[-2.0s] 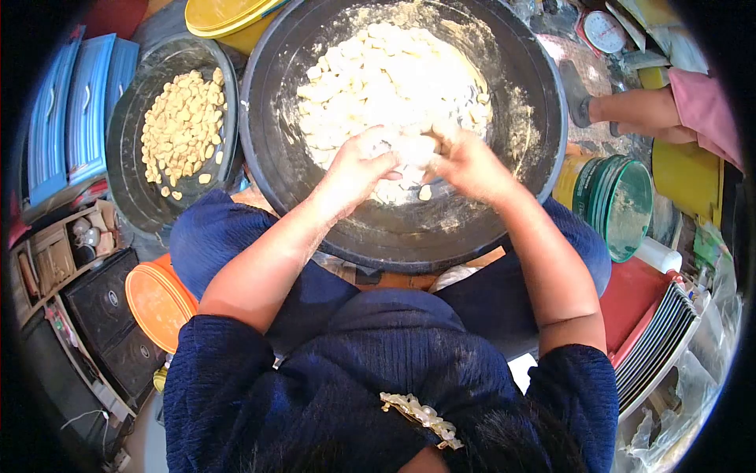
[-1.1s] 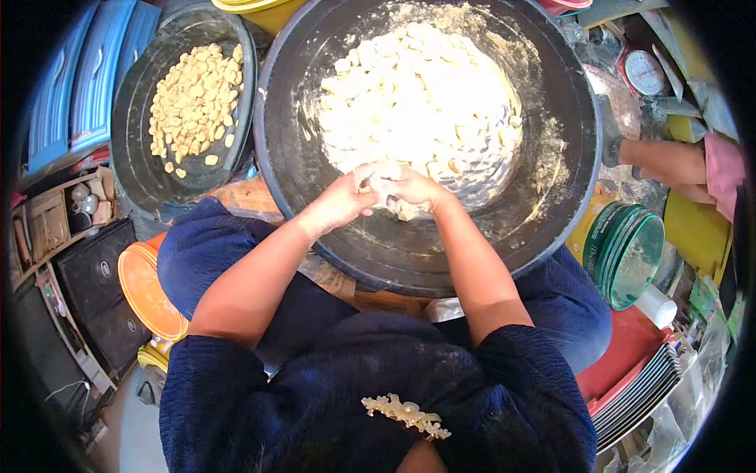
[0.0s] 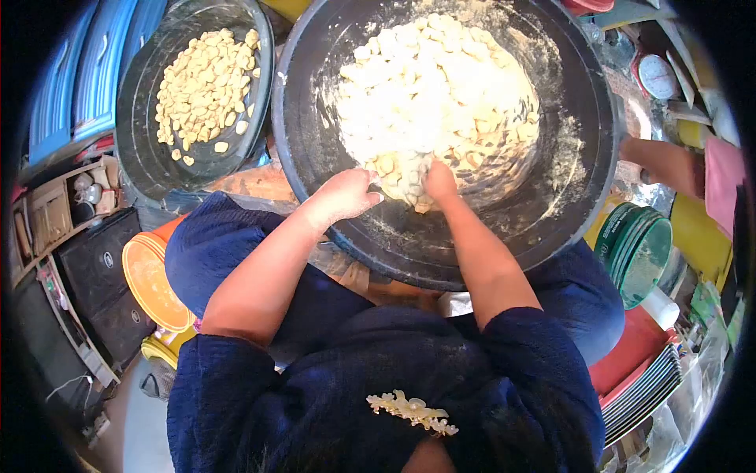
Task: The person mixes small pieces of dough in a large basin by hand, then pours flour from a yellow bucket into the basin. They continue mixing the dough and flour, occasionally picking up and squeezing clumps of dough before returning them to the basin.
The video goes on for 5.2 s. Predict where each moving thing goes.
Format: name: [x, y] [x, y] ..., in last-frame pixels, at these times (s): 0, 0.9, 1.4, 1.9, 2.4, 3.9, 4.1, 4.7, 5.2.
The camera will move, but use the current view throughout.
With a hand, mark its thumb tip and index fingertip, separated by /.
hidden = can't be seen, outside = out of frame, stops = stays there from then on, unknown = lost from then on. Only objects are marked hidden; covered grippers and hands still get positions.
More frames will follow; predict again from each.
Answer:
floured dough pieces: [416, 175] [399, 185] [397, 177] [398, 166] [398, 172] [411, 167] [403, 164] [386, 159] [397, 151]
left hand: [378, 196]/[375, 179] [373, 211]/[373, 191] [381, 165]/[383, 142] [370, 194]/[371, 171] [368, 207]/[373, 182] [399, 163]/[411, 141] [394, 164]/[406, 141] [374, 147]/[387, 126] [362, 185]/[378, 167]
right hand: [423, 174]/[427, 159] [403, 197]/[397, 183] [400, 156]/[388, 138] [411, 146]/[410, 125] [394, 175]/[401, 158] [413, 158]/[407, 135] [465, 122]/[456, 117] [401, 150]/[398, 128] [415, 111]/[415, 104]

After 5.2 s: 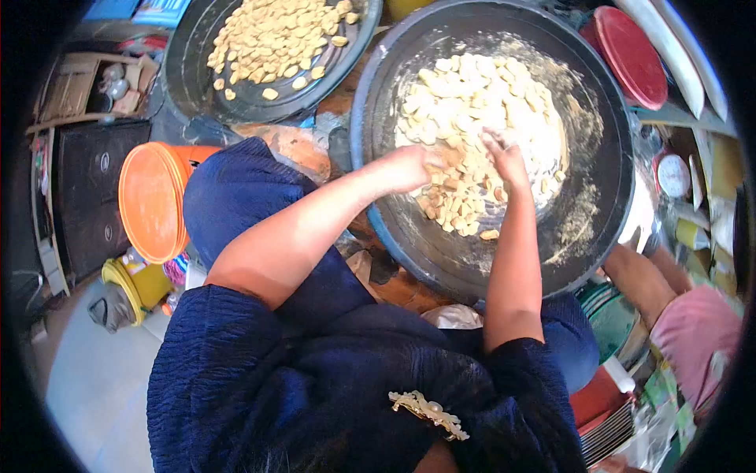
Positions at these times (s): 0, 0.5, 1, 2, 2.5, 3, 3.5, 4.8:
floured dough pieces: [458, 160] [451, 160] [472, 149] [475, 155] [474, 161] [487, 172] [534, 211] [544, 227]
left hand: [422, 176]/[438, 167] [418, 187]/[419, 177] [460, 142]/[460, 132] [472, 127]/[483, 129] [455, 207]/[453, 180] [438, 191]/[434, 170] [543, 190]/[545, 191] [547, 190]/[555, 195]
right hand: [484, 132]/[482, 126] [446, 156]/[441, 153] [488, 138]/[483, 125] [466, 154]/[468, 127] [479, 140]/[484, 130] [479, 177]/[484, 164] [569, 210]/[569, 184] [575, 234]/[579, 217]

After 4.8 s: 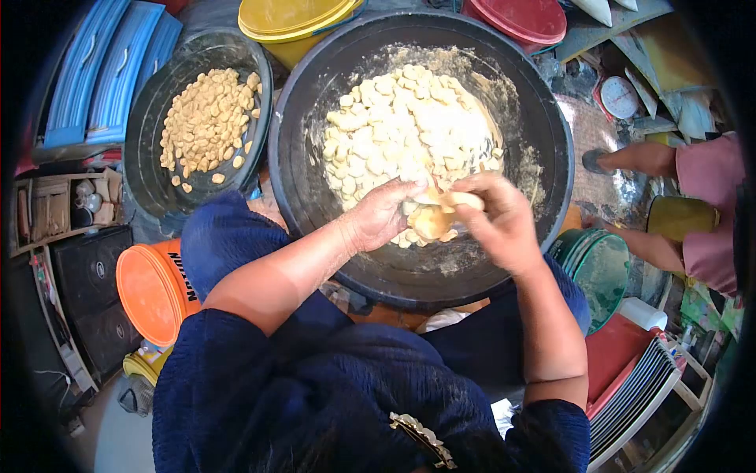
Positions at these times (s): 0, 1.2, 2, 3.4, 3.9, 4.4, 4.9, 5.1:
floured dough pieces: [432, 213] [413, 233] [403, 240] [408, 211] [358, 158] [357, 187] [431, 212] [410, 208]
left hand: [422, 178]/[446, 177] [422, 207]/[432, 237] [420, 200]/[431, 224] [416, 230]/[417, 224] [358, 160]/[344, 139] [361, 199]/[353, 184] [426, 182]/[440, 178] [393, 197]/[415, 186]
right hand: [460, 206]/[458, 188] [448, 202]/[439, 191] [426, 222]/[418, 193] [439, 245]/[438, 201] [442, 262]/[441, 230] [451, 257]/[451, 224] [433, 227]/[439, 180] [459, 209]/[453, 185]

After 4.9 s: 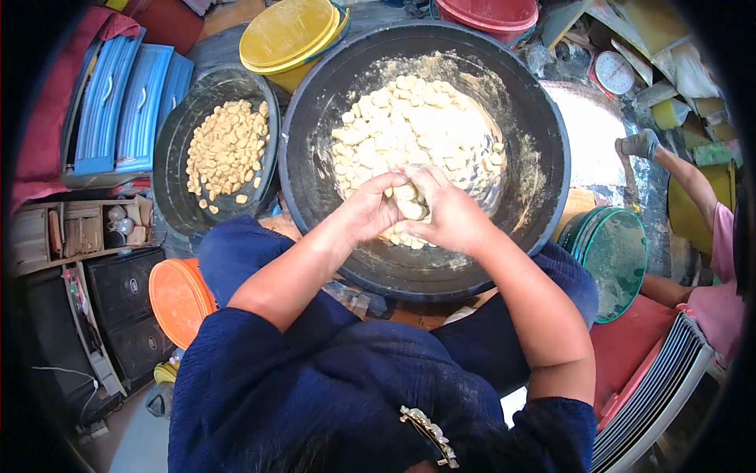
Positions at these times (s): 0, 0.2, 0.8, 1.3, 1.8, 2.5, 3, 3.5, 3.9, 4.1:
floured dough pieces: [409, 199] [384, 195] [404, 187] [415, 193] [403, 199] [429, 135] [446, 143] [450, 183] [417, 168] [420, 179]
left hand: [401, 173]/[418, 169] [366, 186]/[388, 177] [391, 155]/[418, 172] [386, 149]/[432, 167] [402, 171]/[419, 178] [380, 241]/[378, 219] [377, 220]/[375, 205] [381, 213]/[379, 195] [405, 159]/[423, 151] [411, 160]/[435, 157]
right hand: [410, 211]/[409, 168] [428, 190]/[421, 170] [443, 163]/[443, 145] [424, 183]/[423, 161] [412, 203]/[409, 182] [419, 123]/[431, 109] [444, 136]/[460, 118] [446, 178]/[454, 166] [417, 175]/[413, 148] [432, 175]/[432, 142]

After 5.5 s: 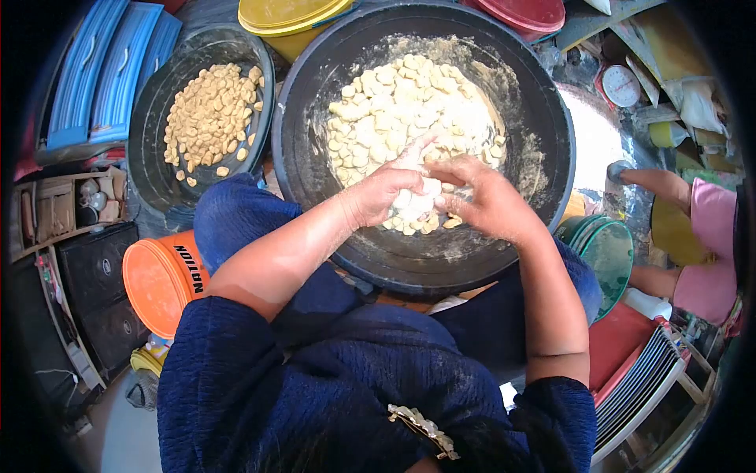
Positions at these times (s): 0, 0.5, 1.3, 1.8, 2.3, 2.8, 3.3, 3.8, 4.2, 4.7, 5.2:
floured dough pieces: [419, 197] [418, 193] [418, 182] [422, 168] [403, 170] [406, 155] [424, 160] [444, 178] [430, 177] [442, 177] [441, 184]
left hand: [423, 183]/[435, 136] [416, 188]/[440, 137] [425, 167]/[433, 164] [415, 152]/[418, 160] [374, 182]/[367, 169] [381, 179]/[376, 176] [378, 208]/[374, 190] [389, 207]/[384, 189] [429, 153]/[437, 150] [435, 161]/[453, 158] [444, 182]/[457, 162]
right hand: [442, 203]/[433, 166] [473, 161]/[479, 128] [459, 161]/[461, 136] [456, 164]/[460, 145] [403, 166]/[405, 147] [417, 140]/[414, 132] [416, 161]/[422, 142] [436, 180]/[443, 165] [435, 186]/[436, 143] [456, 156]/[455, 128] [487, 130]/[459, 125]

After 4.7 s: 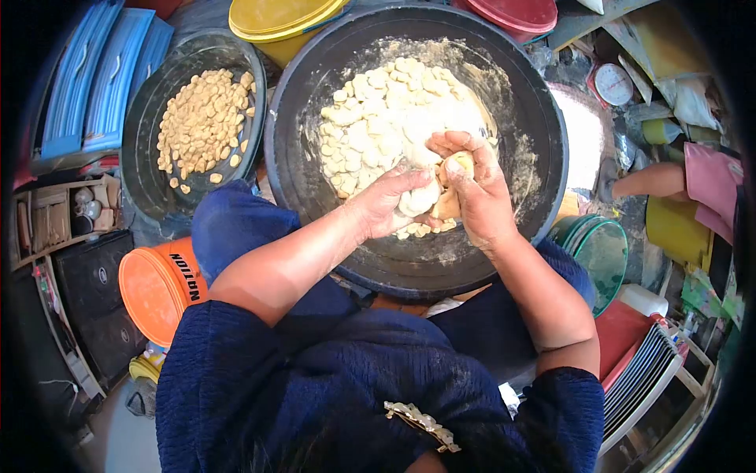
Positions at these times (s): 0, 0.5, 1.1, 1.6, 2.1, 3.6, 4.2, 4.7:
floured dough pieces: [435, 184] [433, 191] [418, 198] [412, 199] [416, 194] [454, 145] [432, 144] [417, 180]
left hand: [427, 169]/[445, 165] [437, 189]/[450, 169] [414, 187]/[443, 163] [417, 177]/[434, 172] [404, 195]/[431, 151] [386, 234]/[387, 206] [383, 210]/[381, 188] [383, 191]/[378, 171]
right hand: [449, 163]/[447, 135] [479, 137]/[451, 132] [450, 183]/[448, 156] [461, 161]/[459, 144] [436, 207]/[426, 167] [459, 131]/[466, 122] [417, 142]/[428, 120] [420, 180]/[415, 168]

